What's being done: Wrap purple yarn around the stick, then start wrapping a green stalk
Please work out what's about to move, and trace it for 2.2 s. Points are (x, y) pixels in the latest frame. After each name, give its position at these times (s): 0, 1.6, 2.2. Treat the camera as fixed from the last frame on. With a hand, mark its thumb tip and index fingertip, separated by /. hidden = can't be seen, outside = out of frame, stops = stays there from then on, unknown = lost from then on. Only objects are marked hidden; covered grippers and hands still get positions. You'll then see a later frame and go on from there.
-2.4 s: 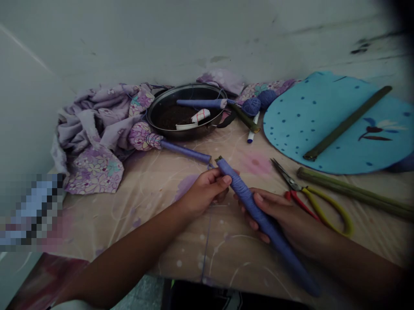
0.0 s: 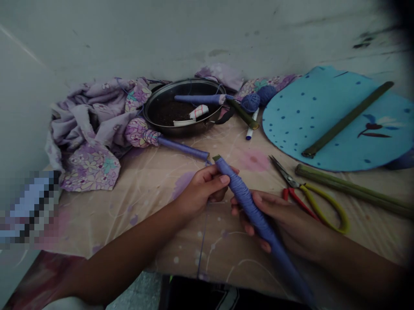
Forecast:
stick wrapped in purple yarn: (264, 228) (257, 185) (245, 180)
left hand: (231, 178)/(236, 175) (200, 147)/(204, 150) (200, 147)/(204, 147)

